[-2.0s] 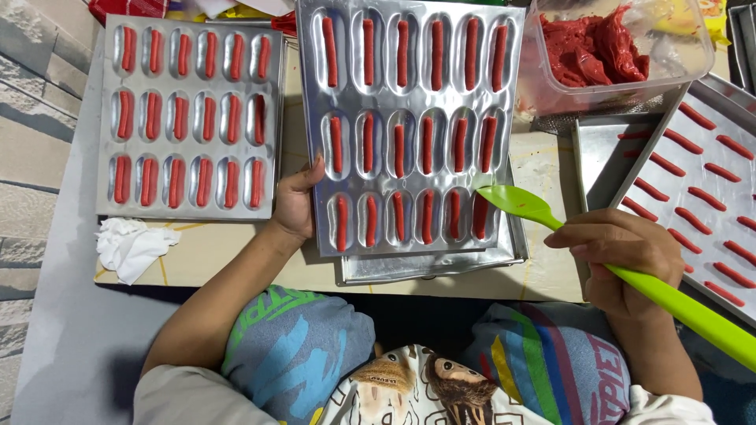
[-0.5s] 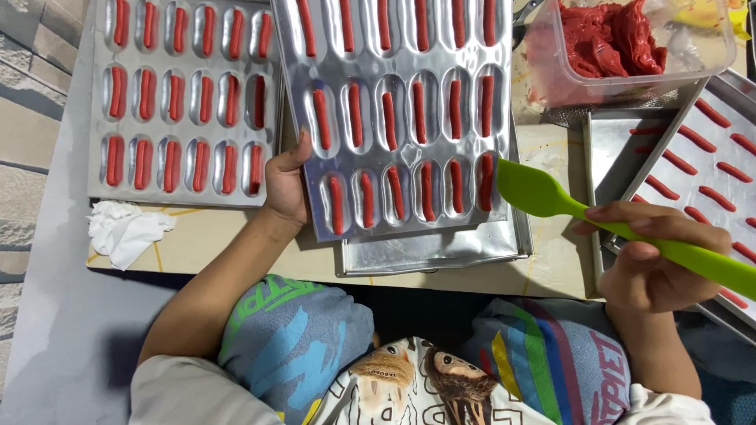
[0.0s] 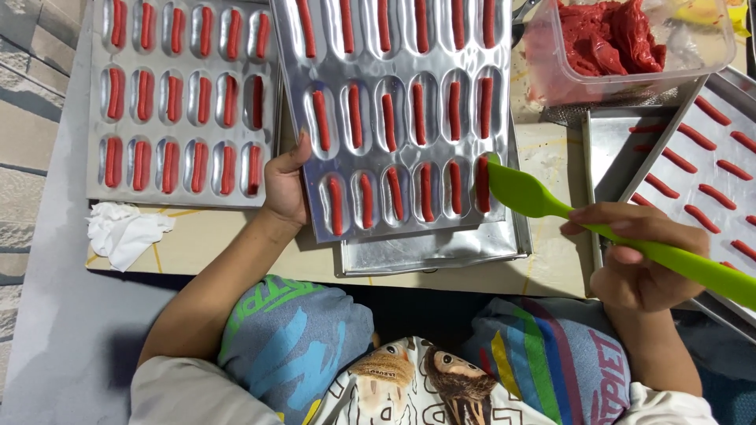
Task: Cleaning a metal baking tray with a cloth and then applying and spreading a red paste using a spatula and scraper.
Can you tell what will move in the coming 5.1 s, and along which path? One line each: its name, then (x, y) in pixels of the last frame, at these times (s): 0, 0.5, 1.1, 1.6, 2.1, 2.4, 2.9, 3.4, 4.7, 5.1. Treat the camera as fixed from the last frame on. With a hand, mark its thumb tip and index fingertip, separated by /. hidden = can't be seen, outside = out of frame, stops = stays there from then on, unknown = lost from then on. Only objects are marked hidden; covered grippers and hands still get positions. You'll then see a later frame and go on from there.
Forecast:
green silicone spatula: (638, 240) (640, 242) (617, 245) (619, 268) (591, 283) (594, 276) (565, 279) (532, 290) (544, 313) (520, 340)
right hand: (623, 247)/(634, 225) (653, 258)/(669, 234) (600, 257)/(618, 232) (576, 243)/(586, 246) (538, 255)/(543, 249) (552, 249)/(556, 248) (519, 260)/(525, 255) (497, 264)/(501, 263) (504, 294)/(510, 289) (464, 326)/(473, 306)

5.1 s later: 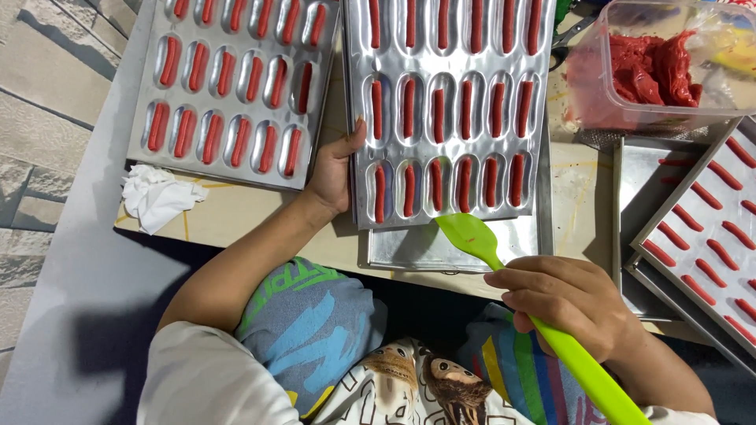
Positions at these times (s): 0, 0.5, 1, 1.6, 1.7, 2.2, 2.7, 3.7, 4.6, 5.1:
green silicone spatula: (555, 334) (553, 325) (600, 305) (605, 272) (605, 270) (604, 265) (600, 271) (579, 195) (579, 192) (577, 229)
right hand: (500, 316)/(511, 298) (502, 305)/(512, 290) (554, 299)/(573, 276) (554, 274)/(572, 244) (552, 270)/(568, 240) (555, 268)/(578, 238) (551, 280)/(565, 245) (562, 198)/(551, 186) (565, 194)/(554, 183) (569, 231)/(555, 227)

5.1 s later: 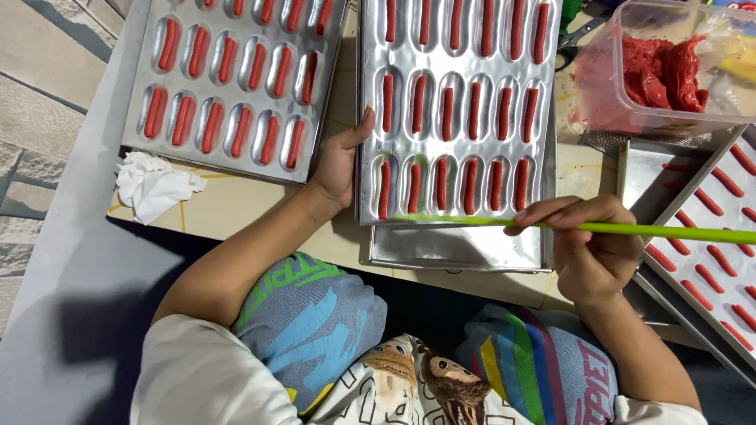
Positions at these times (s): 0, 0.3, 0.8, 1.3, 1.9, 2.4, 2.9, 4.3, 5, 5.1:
green silicone spatula: (585, 227) (585, 225) (597, 217) (596, 251) (598, 240) (601, 260) (566, 341) (565, 320) outside outside
left hand: (369, 115)/(395, 117) (370, 116)/(397, 118) (369, 116)/(396, 119) (369, 117)/(395, 118) (381, 114)/(409, 116) (369, 115)/(397, 111) (371, 111)/(400, 112) (373, 116)/(399, 117) (360, 108)/(389, 107) (358, 107)/(387, 103)
right hand: (577, 228)/(562, 225) (548, 224)/(546, 222) (561, 214)/(567, 198) (569, 255)/(579, 230) (530, 239)/(539, 211) (533, 246)/(532, 225) (497, 314)/(493, 300) (504, 298)/(492, 285) outside outside

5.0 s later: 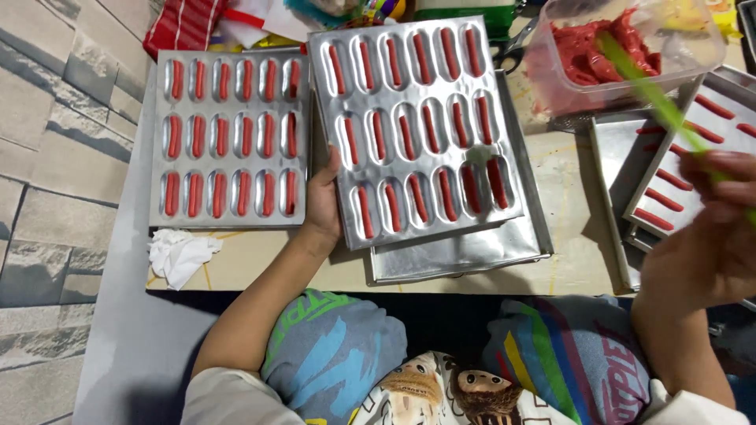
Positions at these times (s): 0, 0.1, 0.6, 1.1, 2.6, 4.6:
metal mold tray with red dough strips: (416, 130) (413, 129) (412, 136) (406, 130) outside outside
green silicone spatula: (685, 130) (731, 116) outside outside outside hidden
flat metal baking tray: (455, 251) (455, 251) (455, 251) (455, 251) (455, 251) (440, 179)
left hand: (332, 152)/(360, 145) (330, 151)/(357, 142) (325, 154)/(347, 151) (320, 143)/(344, 134) (667, 124)/(653, 102) (398, 170)/(410, 160)
right hand: (732, 197)/(718, 186) (749, 207)/(738, 188) outside outside outside unknown

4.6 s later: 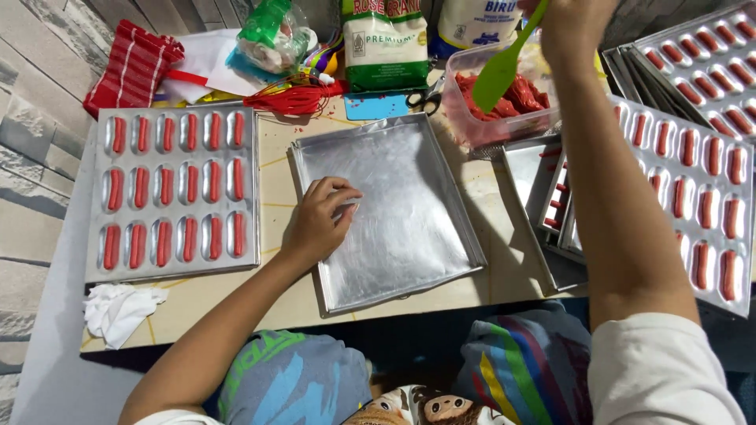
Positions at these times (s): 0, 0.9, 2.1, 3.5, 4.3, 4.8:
flat metal baking tray: (387, 213) (376, 219) (349, 218) (396, 203) (389, 208) (386, 209)
red checked cloth: (131, 67) (131, 67) outside (402, 172) (416, 167) (382, 192)
left hand: (349, 208)/(359, 198) (300, 229)/(324, 188) (176, 207)/(167, 185) (314, 184)/(302, 133) (307, 176)/(284, 131) (310, 179)/(266, 137)

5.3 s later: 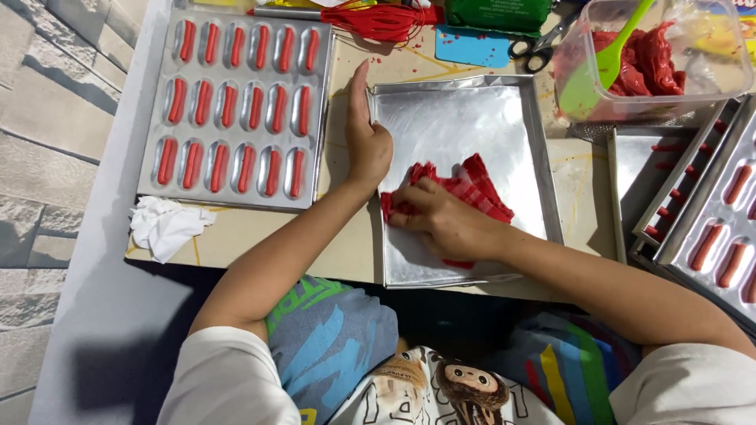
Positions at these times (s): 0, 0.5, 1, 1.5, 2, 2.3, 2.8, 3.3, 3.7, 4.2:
flat metal baking tray: (463, 181) (464, 192) (464, 191) (464, 187) (463, 184) (462, 184) (464, 179) (464, 177) (475, 187) (623, 16)
red checked cloth: (455, 207) (468, 208) (453, 203) (501, 139) (518, 185) (507, 283) (489, 169) (493, 223) (583, 211) (568, 130)
left hand: (373, 140)/(368, 66) (374, 139)/(386, 72) (371, 124)/(388, 69) (419, 133)/(427, 101) (441, 145)/(419, 98) (435, 139)/(423, 97) (380, 121)/(393, 63) (381, 118)/(364, 71) (381, 114)/(410, 32) (449, 14)/outside
right hand: (416, 227)/(388, 221) (485, 205)/(449, 204) (424, 212)/(403, 202) (477, 133)/(471, 107) (499, 156)/(501, 157) (482, 243)/(465, 247) (482, 105)/(481, 86) (476, 178)/(464, 186) (602, 136)/(610, 157) (637, 62)/(618, 64)

